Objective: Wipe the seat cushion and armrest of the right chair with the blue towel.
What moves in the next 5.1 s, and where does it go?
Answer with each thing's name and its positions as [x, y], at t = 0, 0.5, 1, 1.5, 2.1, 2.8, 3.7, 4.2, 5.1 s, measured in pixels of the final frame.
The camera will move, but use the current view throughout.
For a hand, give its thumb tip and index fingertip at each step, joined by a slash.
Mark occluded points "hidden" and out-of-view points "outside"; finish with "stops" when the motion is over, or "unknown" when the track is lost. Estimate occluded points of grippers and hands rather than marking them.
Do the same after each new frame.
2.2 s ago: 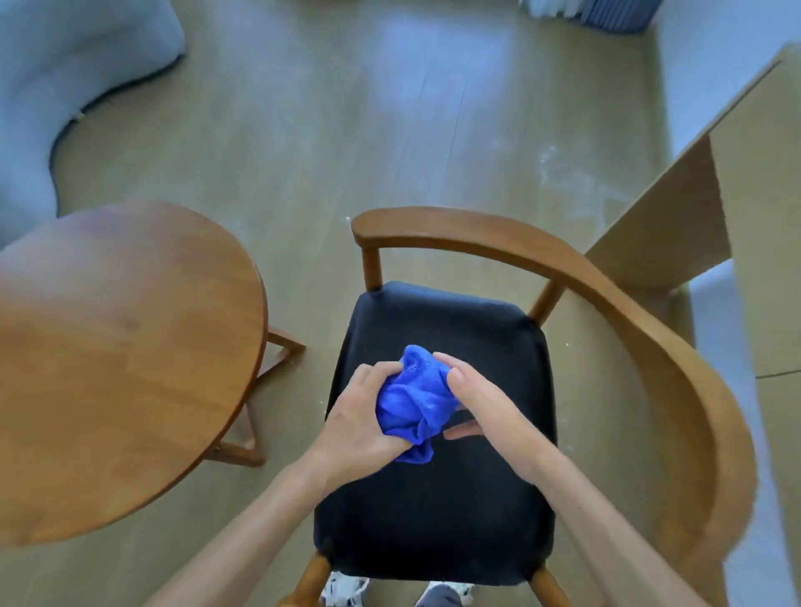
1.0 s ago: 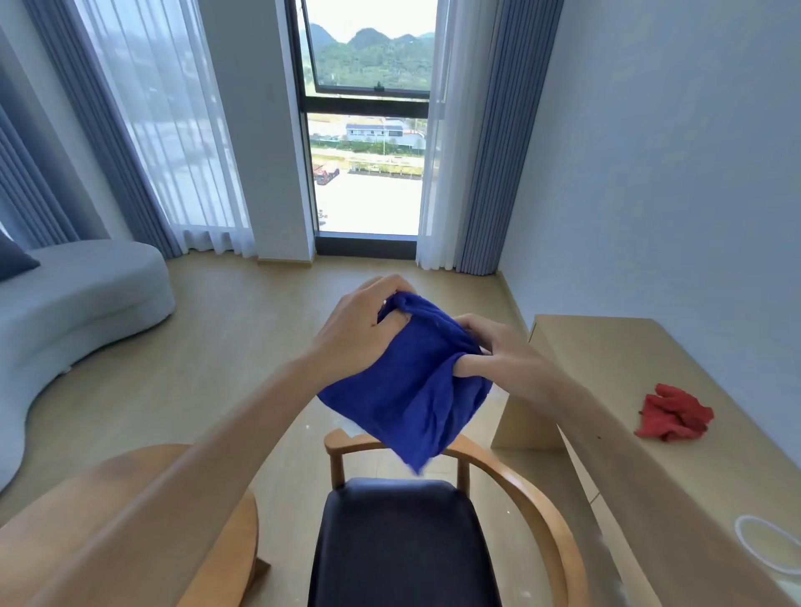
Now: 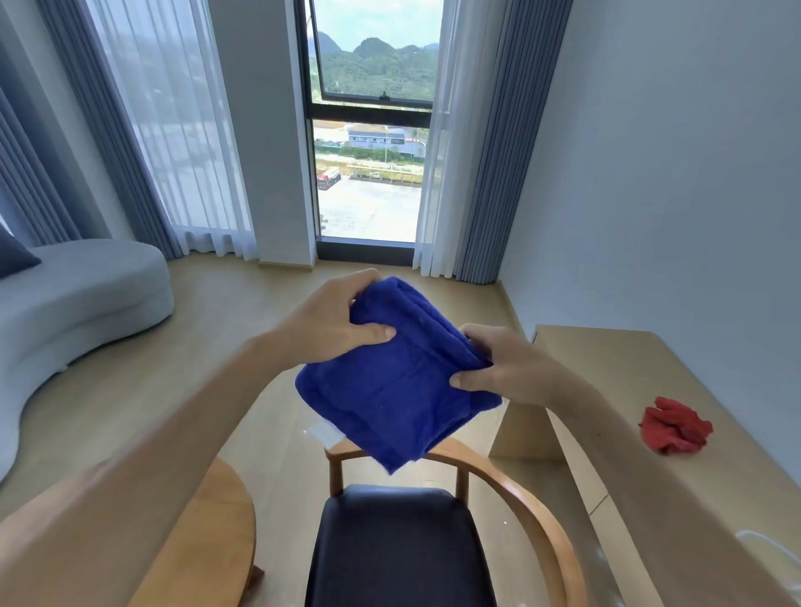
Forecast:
blue towel: [398, 377] [419, 394] [444, 419] [429, 402] [432, 386] [459, 416] [436, 409] [444, 386] [423, 374]
left hand: [394, 325]/[394, 305] [368, 346]/[364, 339] [378, 320]/[358, 335] [396, 355]/[408, 351] [363, 328]/[361, 312] [442, 323]/[451, 316] [396, 300]/[394, 298] [353, 310]/[377, 304] [299, 301]/[295, 313]
right hand: [448, 376]/[444, 356] [454, 349]/[453, 353] [434, 346]/[436, 353] [457, 342]/[446, 348] [477, 304]/[467, 301] [508, 378]/[505, 373] [472, 302]/[471, 344] [507, 275]/[498, 292] [568, 285]/[549, 283]

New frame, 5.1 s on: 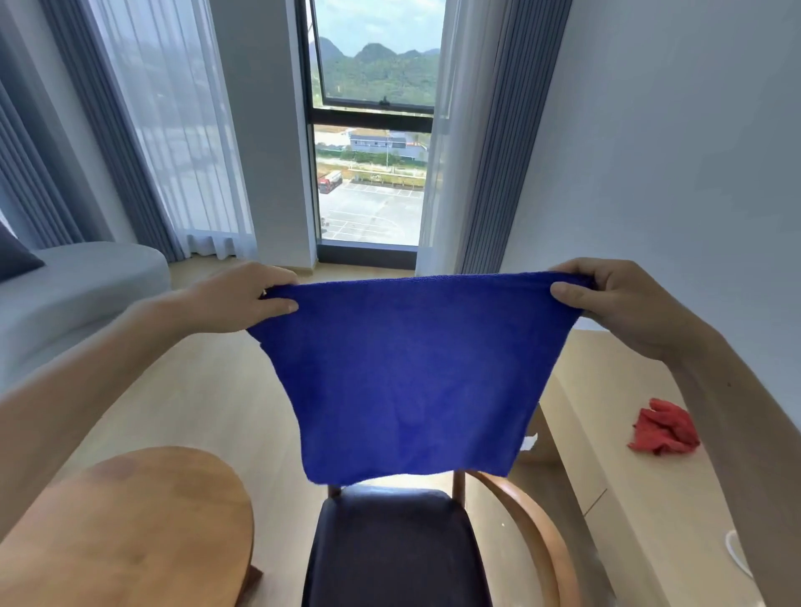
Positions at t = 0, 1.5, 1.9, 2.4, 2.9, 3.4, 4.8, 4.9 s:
blue towel: [413, 373] [395, 359] [386, 378] [381, 363] [367, 427] [428, 368] [377, 451] [375, 452]
left hand: [294, 303]/[290, 314] [266, 255]/[277, 270] [274, 303]/[273, 277] [269, 279]/[280, 246] [397, 319]/[394, 291] [385, 410]/[395, 395] [290, 366]/[299, 370] [334, 358]/[345, 367]
right hand: [553, 287]/[535, 286] [561, 280]/[550, 291] [554, 296]/[538, 299] [548, 351]/[541, 333] [393, 306]/[389, 303] [430, 251]/[429, 245] [470, 360]/[462, 356] [427, 355]/[418, 351]

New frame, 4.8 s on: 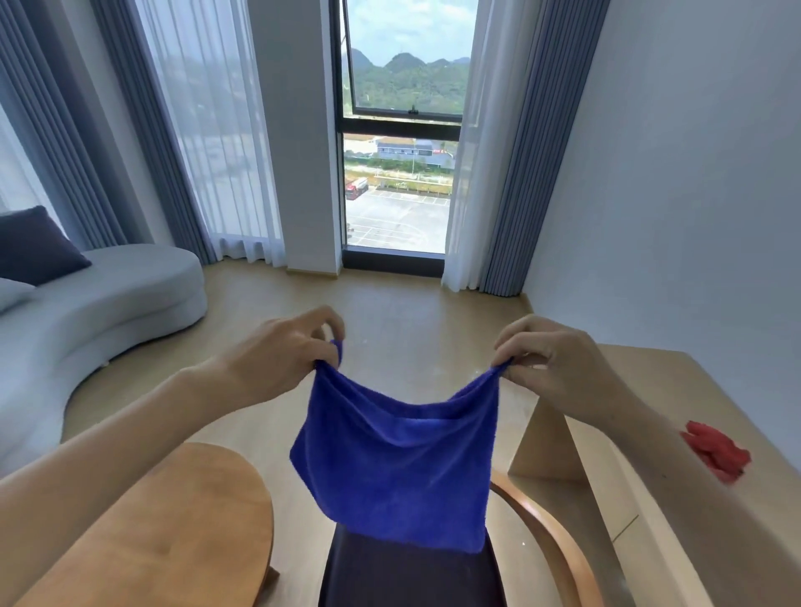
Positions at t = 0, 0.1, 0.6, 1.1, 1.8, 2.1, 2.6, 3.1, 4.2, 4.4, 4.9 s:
blue towel: [400, 461] [399, 462] [404, 463] [395, 437] [435, 419] [430, 413] [423, 415] [397, 402] [397, 372] [398, 375] [411, 427]
left hand: [318, 371]/[326, 375] [361, 365]/[371, 374] [392, 341]/[411, 364] [401, 346]/[408, 365] [364, 414]/[403, 401] [385, 414]/[389, 392] [352, 371]/[356, 371] [358, 344]/[341, 333] [348, 269]/[344, 251] [369, 285]/[366, 251] [413, 331]/[400, 308]
right hand: [498, 373]/[490, 369] [454, 366]/[445, 362] [435, 379]/[419, 376] [421, 387]/[409, 388] [452, 342]/[439, 341] [469, 342]/[460, 339] [480, 329]/[471, 329] [475, 318]/[463, 301] [468, 315]/[477, 279] [478, 342]/[482, 301] [409, 346]/[419, 339]

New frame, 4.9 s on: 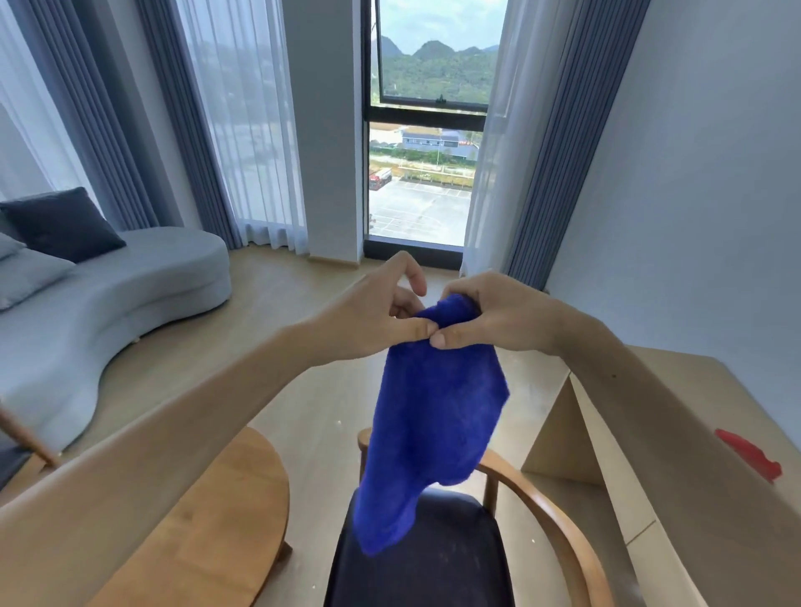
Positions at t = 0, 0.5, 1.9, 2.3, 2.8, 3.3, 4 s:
blue towel: [428, 413] [465, 375] [443, 484] [458, 438] [451, 420] [374, 431] [263, 413]
left hand: [434, 319]/[422, 295] [406, 422]/[423, 406] [423, 419]/[436, 430] [385, 405]/[406, 398] [389, 361]/[407, 351] [328, 372]/[332, 377] [238, 376]/[267, 377]
right hand: [428, 333]/[439, 327] [505, 267]/[506, 263] [433, 425]/[444, 429] [476, 398]/[459, 387] [523, 381]/[506, 370] [438, 372]/[417, 357] [245, 423]/[272, 367]

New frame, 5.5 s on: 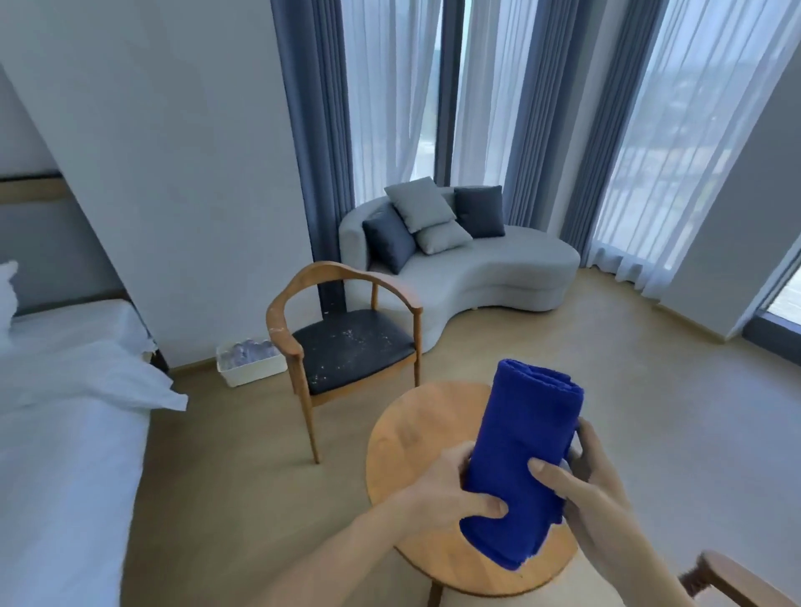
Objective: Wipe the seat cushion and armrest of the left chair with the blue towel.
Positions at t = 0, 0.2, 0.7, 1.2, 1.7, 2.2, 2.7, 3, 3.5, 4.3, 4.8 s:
blue towel: [521, 461] [393, 406] [258, 346] [279, 302] [304, 282] [329, 297] [363, 310] [365, 317] [307, 339] [319, 331] [386, 313]
left hand: [510, 506]/[504, 455] [390, 442]/[392, 400] [214, 352]/[216, 350] [212, 291]/[215, 289] [286, 258]/[292, 255] [342, 267]/[353, 262] [350, 275]/[363, 271] [349, 274]/[363, 273] [347, 275]/[362, 274] [344, 276]/[361, 273] [345, 276]/[358, 268]
right hand: [526, 467]/[542, 411] [386, 408]/[406, 358] [257, 340]/[270, 317] [276, 297]/[290, 284] [303, 280]/[317, 270] [329, 299]/[341, 291] [362, 313]/[368, 300] [361, 320]/[366, 314] [304, 337]/[300, 340] [313, 330]/[313, 333] [384, 316]/[389, 307]

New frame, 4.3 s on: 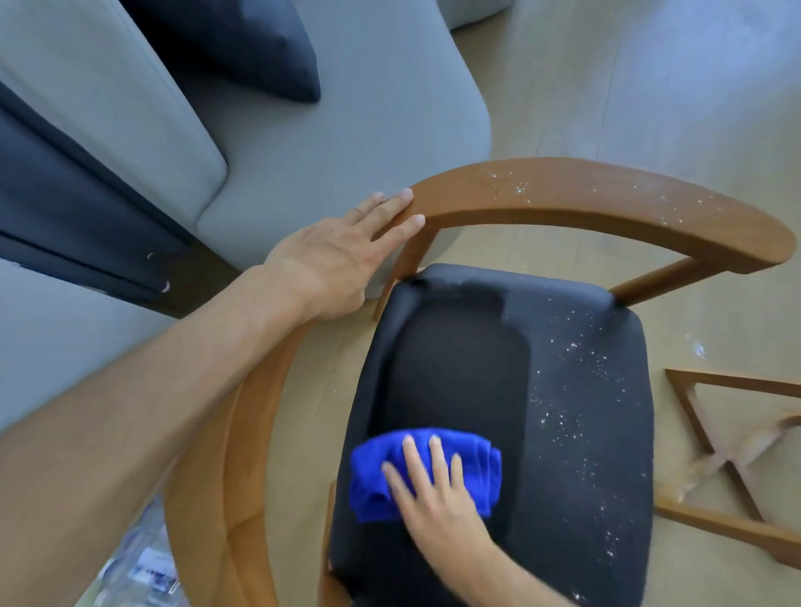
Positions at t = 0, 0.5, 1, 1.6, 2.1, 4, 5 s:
blue towel: [425, 474] [581, 281] [551, 541] [569, 428] [542, 268] [636, 364] [616, 545]
left hand: [350, 259]/[424, 204] [349, 254]/[417, 198] [401, 264]/[415, 196] [406, 270]/[423, 198] [407, 268]/[429, 193] unknown
right hand: [426, 499]/[414, 491] [589, 297]/[559, 249] [497, 534]/[481, 508] [582, 455]/[543, 420] [552, 278]/[529, 235] [650, 393]/[626, 347] outside/[589, 564]

